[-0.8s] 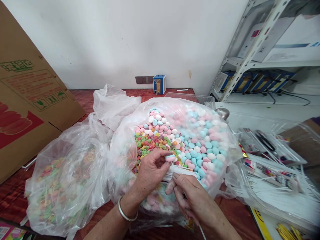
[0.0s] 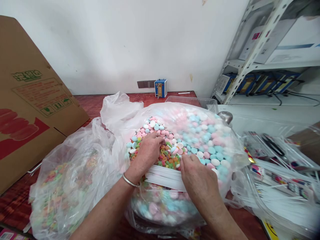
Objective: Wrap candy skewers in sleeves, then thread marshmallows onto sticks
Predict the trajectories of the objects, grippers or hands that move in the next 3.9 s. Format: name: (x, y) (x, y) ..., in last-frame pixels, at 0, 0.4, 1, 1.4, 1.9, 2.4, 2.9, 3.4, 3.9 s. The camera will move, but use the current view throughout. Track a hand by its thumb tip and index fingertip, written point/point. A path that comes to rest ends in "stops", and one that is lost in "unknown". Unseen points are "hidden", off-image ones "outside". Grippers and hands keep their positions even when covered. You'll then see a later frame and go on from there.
white skewer stick: (180, 156) (175, 156) (175, 159) (181, 171) (190, 180) (199, 156) (186, 148) (190, 156) (192, 156)
pink and blue marshmallow: (174, 151) (169, 152) (170, 152) (177, 164) (187, 174) (195, 150) (183, 143) (187, 146) (191, 149)
white and pink marshmallow: hidden hidden hidden hidden hidden hidden hidden (179, 151) (179, 157)
left hand: (160, 142)/(165, 143) (160, 143)/(162, 145) (165, 144)/(166, 143) (169, 157)/(173, 155) (185, 176)/(187, 166) (179, 146)/(184, 146) (174, 143)/(175, 142) (176, 153)/(179, 153) (182, 162)/(180, 152)
right hand: (186, 161)/(184, 163) (183, 162)/(180, 166) (178, 163)/(170, 163) (181, 173)/(171, 173) (191, 185)/(183, 191) (197, 156)/(194, 165) (183, 151)/(180, 149) (182, 155)/(180, 153) (182, 157)/(180, 154)

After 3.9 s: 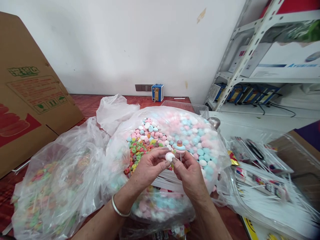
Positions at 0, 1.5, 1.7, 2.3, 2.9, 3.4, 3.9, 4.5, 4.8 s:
white skewer stick: (181, 156) (170, 169) (166, 172) (155, 174) (183, 163) (179, 163) (178, 161) (171, 165) (173, 169)
pink and blue marshmallow: (181, 149) (168, 164) (163, 163) (155, 175) (184, 164) (180, 163) (178, 161) (170, 165) (173, 169)
white and pink marshmallow: (170, 157) (166, 159) (159, 154) (153, 167) (178, 158) (175, 157) (172, 153) (167, 156) (170, 161)
left hand: (171, 161)/(170, 152) (165, 164)/(168, 156) (160, 155)/(159, 151) (153, 156)/(159, 168) (163, 149)/(166, 151) (165, 150)/(165, 154) (165, 142)/(167, 142) (165, 150)/(168, 146) (171, 155)/(173, 152)
right hand: (172, 156)/(171, 153) (167, 167)/(165, 178) (165, 176)/(164, 182) (162, 186)/(158, 178) (190, 171)/(191, 176) (188, 171)/(183, 172) (183, 165)/(181, 173) (176, 175)/(168, 169) (176, 175)/(168, 177)

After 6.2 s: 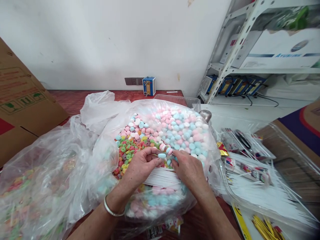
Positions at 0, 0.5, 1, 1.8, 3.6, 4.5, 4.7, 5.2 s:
white skewer stick: (170, 152) (173, 149) (174, 156) (171, 177) (126, 207) (42, 210) stops
pink and blue marshmallow: (169, 151) (175, 146) (174, 150) (174, 177) hidden (47, 203) stops
white and pink marshmallow: (163, 147) (172, 138) (171, 142) (165, 164) hidden (56, 192) stops
blue marshmallow: (162, 155) (165, 163) (163, 159) (154, 150) (116, 174) (64, 181) stops
left hand: (164, 159)/(162, 154) (166, 166)/(167, 162) (165, 166)/(162, 154) (158, 154)/(154, 146) (111, 174)/(125, 170) (80, 190)/(82, 181) (126, 174)/(129, 164) (142, 165)/(144, 162)
right hand: (175, 159)/(173, 158) (168, 153)/(169, 161) (165, 162)/(162, 158) (171, 183)/(167, 199) unknown

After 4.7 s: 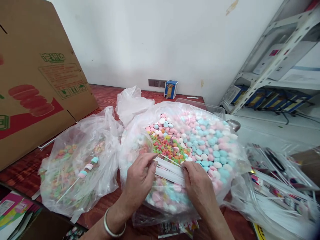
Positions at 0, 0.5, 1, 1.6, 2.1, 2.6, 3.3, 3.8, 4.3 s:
white skewer stick: (171, 161) (176, 165) (201, 202) (215, 179) (177, 143) (207, 235) (171, 225) outside (189, 221)
printed clear candy sleeve: (178, 229) (178, 229) (178, 229) (178, 229) (178, 229) outside (182, 220) (186, 235) (186, 235)
left hand: (154, 165)/(158, 156) (171, 159)/(171, 158) (179, 194)/(194, 187) (169, 135)/(176, 135) (169, 127)/(172, 128) (175, 130)/(171, 122) (173, 232)/(181, 222) outside/(169, 222) (162, 215)/(155, 230)
right hand: (185, 168)/(182, 170) (188, 172)/(186, 170) (206, 169)/(198, 166) (209, 177)/(204, 185) (179, 149)/(178, 150) outside/(211, 235) (172, 234)/(176, 218) outside (193, 235)/(190, 234)

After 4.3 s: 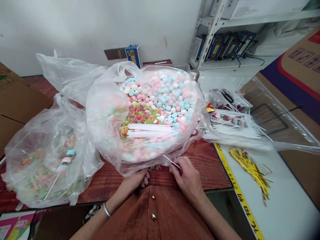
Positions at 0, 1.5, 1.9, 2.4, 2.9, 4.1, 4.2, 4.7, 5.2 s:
white skewer stick: (171, 161) hidden hidden hidden (186, 117) (181, 119) (174, 114) (173, 110) (165, 115)
white and blue marshmallow: hidden hidden hidden hidden hidden hidden (156, 102) (155, 113) (150, 111)
large plastic bag of marshmallows: (146, 116) (146, 116) (148, 117) (147, 115) (148, 124) (145, 115) stops
left hand: (150, 167)/(148, 178) (162, 175)/(179, 182) (129, 108)/(118, 98) (124, 114)/(122, 105) (102, 144)/(92, 138) (161, 109)/(163, 108) (157, 105)/(158, 101) (153, 108)/(156, 108) (155, 112)/(152, 107)
right hand: (175, 168)/(173, 168) (224, 179)/(211, 187) (162, 140)/(155, 137) (165, 116)/(154, 114) (192, 117)/(188, 110) (179, 121)/(176, 119) (173, 116)/(172, 116) (161, 111)/(157, 115) (166, 117)/(164, 114)

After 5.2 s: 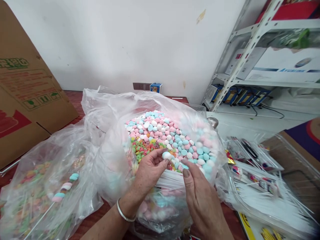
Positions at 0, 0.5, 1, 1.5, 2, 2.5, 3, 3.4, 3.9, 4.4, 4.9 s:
white skewer stick: (183, 166) (175, 166) (175, 167) (183, 157) (178, 158) (178, 157) (178, 158) (182, 156) (180, 161) (179, 161) (174, 151)
white and blue marshmallow: (166, 156) (165, 154) (167, 157) (181, 152) (174, 153) (174, 152) (174, 153) (178, 150) (175, 154) (177, 154) (171, 147)
left hand: (172, 160)/(168, 150) (170, 157)/(166, 150) (168, 161)/(170, 153) (161, 158)/(165, 146) (162, 147)/(166, 145) (168, 144)/(169, 143) (170, 147)/(171, 148) (166, 148)/(166, 150) (173, 147)/(171, 149) (173, 152)/(178, 149) (155, 133)/(161, 129)
right hand: (185, 170)/(181, 162) (186, 181)/(179, 172) (182, 181)/(176, 174) (185, 161)/(182, 163) (182, 162)/(180, 163) (183, 164)/(180, 165) (181, 164)/(178, 163) (185, 162)/(182, 167) (183, 166)/(180, 171) (183, 168)/(178, 164) (175, 153)/(173, 159)

